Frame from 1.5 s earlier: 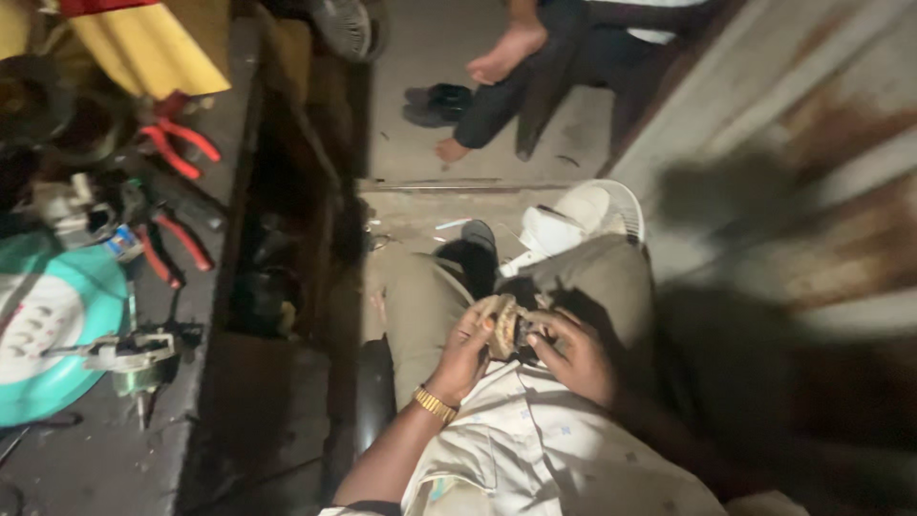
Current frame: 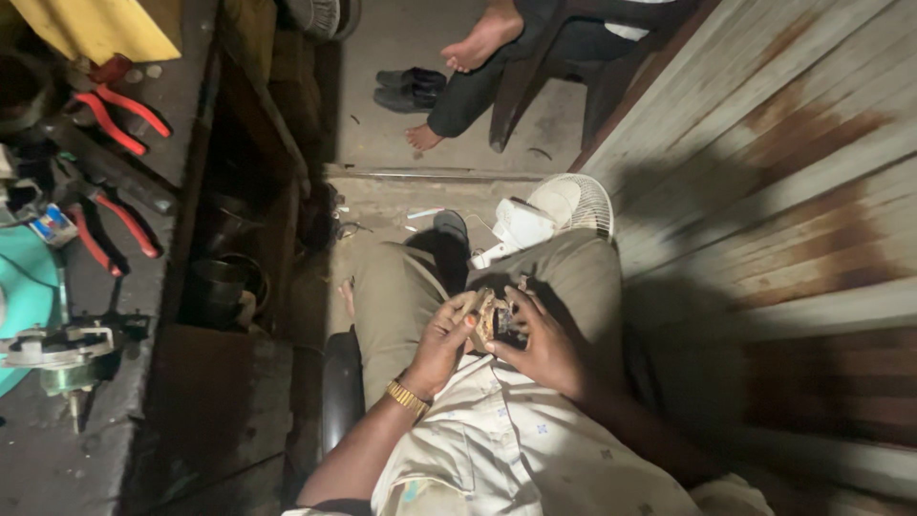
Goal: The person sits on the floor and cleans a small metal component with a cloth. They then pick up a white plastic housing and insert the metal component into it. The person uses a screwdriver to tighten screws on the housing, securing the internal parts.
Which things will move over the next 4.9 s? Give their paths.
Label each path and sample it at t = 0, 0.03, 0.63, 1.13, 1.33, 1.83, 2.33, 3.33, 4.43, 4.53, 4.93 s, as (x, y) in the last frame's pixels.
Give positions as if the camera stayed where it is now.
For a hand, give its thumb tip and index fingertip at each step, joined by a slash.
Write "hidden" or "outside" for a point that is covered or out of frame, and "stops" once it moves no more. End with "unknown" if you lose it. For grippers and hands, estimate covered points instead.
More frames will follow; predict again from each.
square metal motor stator with windings: (491, 320) (491, 319) (489, 310) (435, 307) (419, 312) (414, 306) (394, 282) (417, 277) (428, 302) (422, 292) (363, 300)
metal motor end bracket with green rotor and shaft: (69, 355) (69, 355) (69, 355) (69, 355) (69, 355) (69, 355) (69, 355) (98, 366) (41, 453) stops
left hand: (469, 315)/(474, 292) (468, 315)/(473, 292) (484, 318)/(484, 285) (390, 293)/(445, 280) (385, 290)/(435, 277) (371, 298)/(410, 281) (349, 286)/(387, 260) (382, 276)/(413, 256) (397, 283)/(423, 273) (386, 286)/(416, 270) (310, 306)/(363, 268)
right hand: (488, 347)/(508, 286) (489, 348)/(508, 287) (498, 336)/(507, 280) (451, 318)/(446, 275) (428, 293)/(423, 282) (464, 203)/(464, 175) (229, 192)/(209, 173) (123, 330)/(94, 320) (238, 319)/(213, 295) (336, 270)/(328, 255) (470, 291)/(455, 267)

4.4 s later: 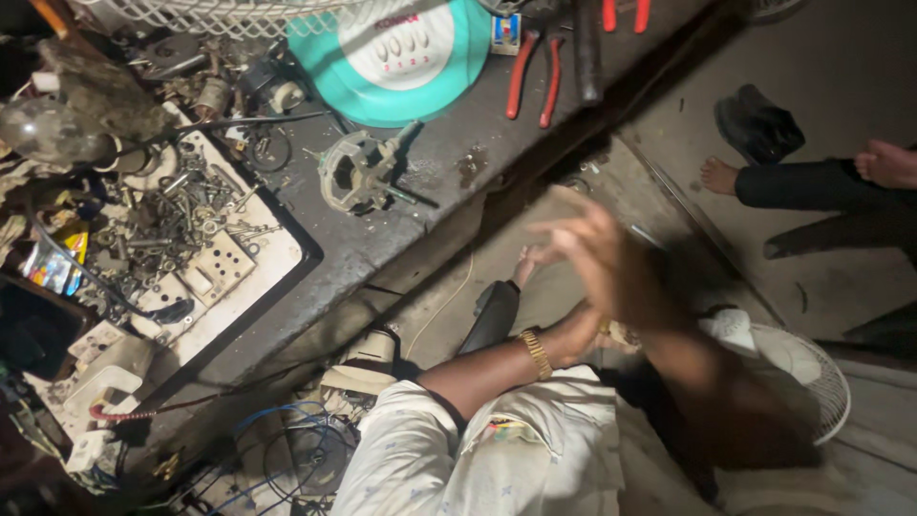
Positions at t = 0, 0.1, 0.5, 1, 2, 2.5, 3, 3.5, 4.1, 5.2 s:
square metal motor stator with windings: (619, 333) (628, 325) (609, 297) (657, 343) (671, 341) (671, 334) (681, 373) (679, 370) (669, 361) (665, 357)
left hand: (619, 297)/(638, 309) (613, 292)/(639, 303) (572, 256)/(637, 277) (624, 291)/(693, 324) (639, 292)/(691, 323) (642, 296)/(680, 313) (675, 412)/(710, 356) (660, 388)/(695, 359) (658, 382)/(684, 323) (652, 397)/(665, 319)
right hand: (566, 238)/(560, 197) (641, 271)/(641, 250) (682, 380)/(690, 350) (698, 424)/(738, 406) (661, 369)/(668, 362) (642, 383)/(673, 364) (666, 380)/(703, 369) (722, 367)/(690, 342) (716, 352)/(669, 326) (665, 346)/(671, 330)

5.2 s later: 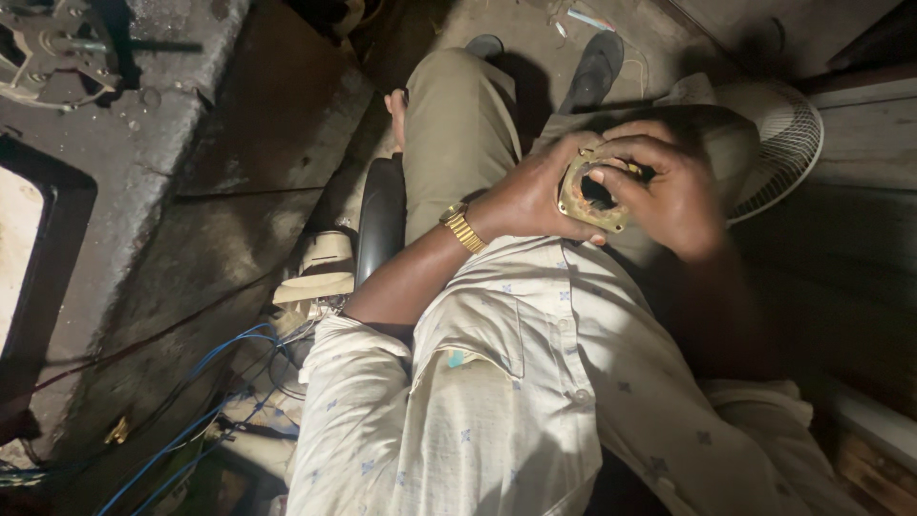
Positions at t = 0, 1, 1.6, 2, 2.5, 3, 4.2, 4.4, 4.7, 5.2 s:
square metal motor stator with windings: (602, 189) (581, 199) (576, 178) (567, 174) (557, 167) (547, 155) (513, 149) (507, 148) (508, 125) (614, 186)
motor housing with white plastic gearbox: hidden hidden hidden hidden hidden hidden outside outside outside (697, 236)
left hand: (596, 241)/(597, 138) (578, 211)/(601, 145) (551, 131)/(599, 151) (535, 120)/(593, 142) (522, 100)/(588, 105) (515, 92)/(574, 110) (455, 110)/(530, 106) (447, 109)/(518, 104) (446, 83)/(525, 91) (607, 123)/(668, 151)
right hand: (597, 176)/(600, 152) (593, 183)/(599, 161) (611, 163)/(605, 146) (603, 170)/(602, 148) (583, 183)/(587, 148) (556, 182)/(567, 145) outside outside outside (696, 281)/(760, 224)

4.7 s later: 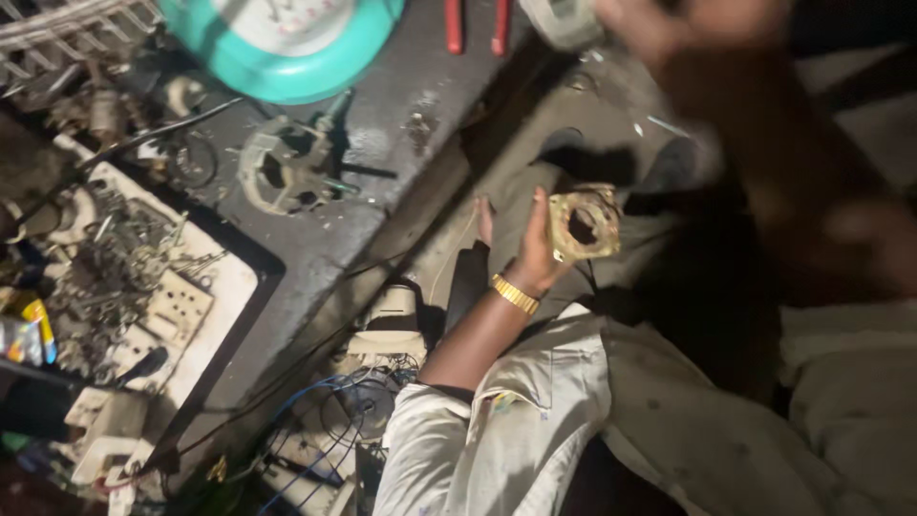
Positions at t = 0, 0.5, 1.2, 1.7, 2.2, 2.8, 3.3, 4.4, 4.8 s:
square metal motor stator with windings: (585, 225) (674, 283) (694, 319) (687, 313) (685, 299) (684, 294) (692, 303) (679, 297) (682, 291)
motor housing with white plastic gearbox: (563, 19) (752, 332) (747, 349) (744, 337) (728, 321) (728, 315) (738, 330) (721, 326) (729, 307)
left hand: (537, 190)/(600, 201) (671, 233)/(721, 259) (710, 269)/(743, 292) (700, 266)/(725, 279) (695, 255)/(719, 298) (694, 251)/(711, 282) (699, 260)/(733, 277) (690, 242)/(725, 275) (692, 245)/(736, 283)
right hand: (621, 116)/(637, 38) (753, 371)/(808, 327) (736, 385)/(797, 353) (737, 369)/(791, 340) (725, 359)/(766, 325) (724, 352)/(763, 313) (708, 355)/(772, 329) (694, 351)/(754, 319) (710, 345)/(763, 288)

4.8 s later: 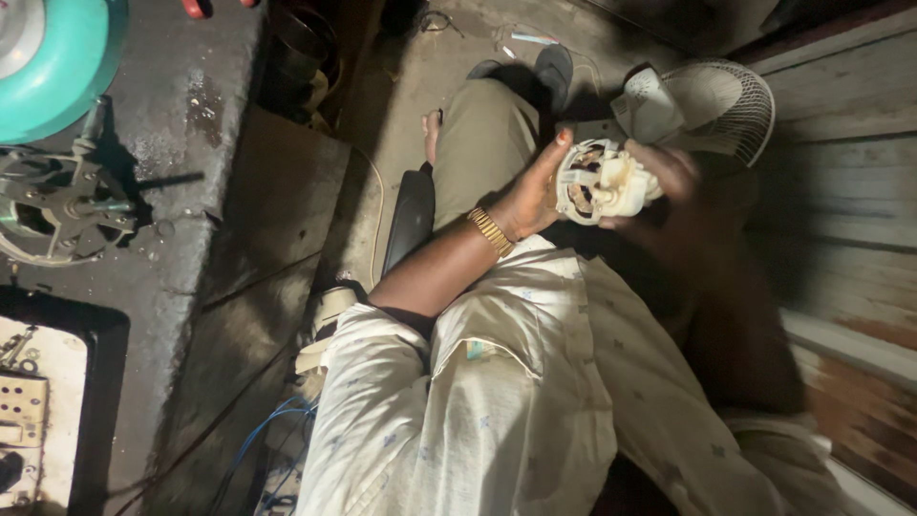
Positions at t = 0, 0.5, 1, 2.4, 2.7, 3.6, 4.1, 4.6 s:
square metal motor stator with windings: (570, 183) (574, 180) (572, 179) (580, 185) (575, 182) (576, 182) (602, 182) (606, 168)
motor housing with white plastic gearbox: (610, 182) (617, 167) (617, 163) (626, 165) (622, 163) (621, 165) (653, 183) (656, 172)
left hand: (560, 131)/(620, 154) (557, 125)/(616, 146) (562, 125)/(611, 143) (583, 140)/(613, 163) (578, 139)/(609, 160) (573, 136)/(609, 162) (616, 228)/(610, 162) (617, 213)/(607, 146)
right hand: (608, 228)/(634, 149) (613, 205)/(633, 125) (615, 200)/(629, 123) (630, 197)/(638, 132) (625, 193)/(630, 129) (625, 197)/(631, 133) (641, 210)/(655, 149) (648, 194)/(662, 142)

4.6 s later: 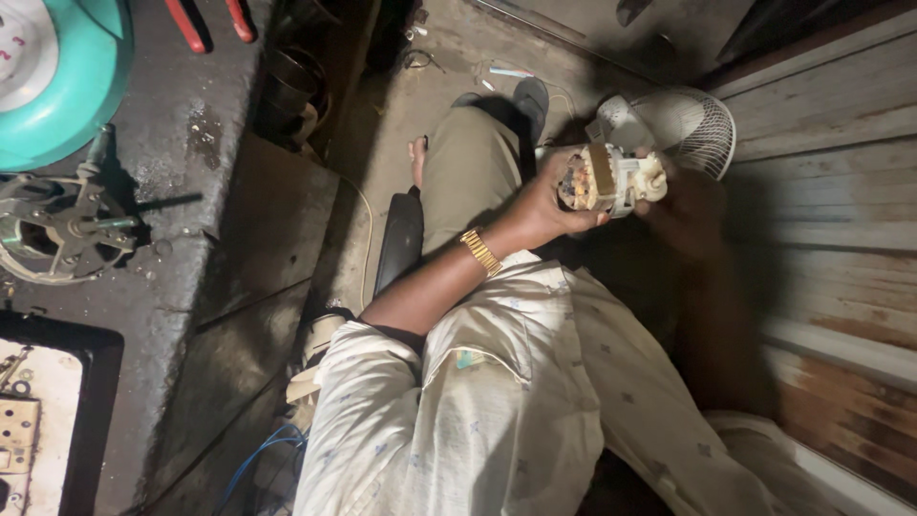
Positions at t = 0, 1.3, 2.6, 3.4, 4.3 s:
square metal motor stator with windings: (590, 178) (577, 154) (591, 176) (600, 195) (598, 194)
motor housing with white plastic gearbox: (638, 181) (650, 181) (651, 209) (645, 209) (642, 210)
left hand: (602, 220)/(590, 158) (593, 190)/(562, 122) (588, 218)/(595, 135) (601, 241)/(617, 158) (601, 241)/(618, 161)
right hand: (631, 201)/(642, 152) (633, 207)/(642, 185) (641, 242)/(675, 190) (632, 242)/(661, 189) (630, 244)/(662, 188)

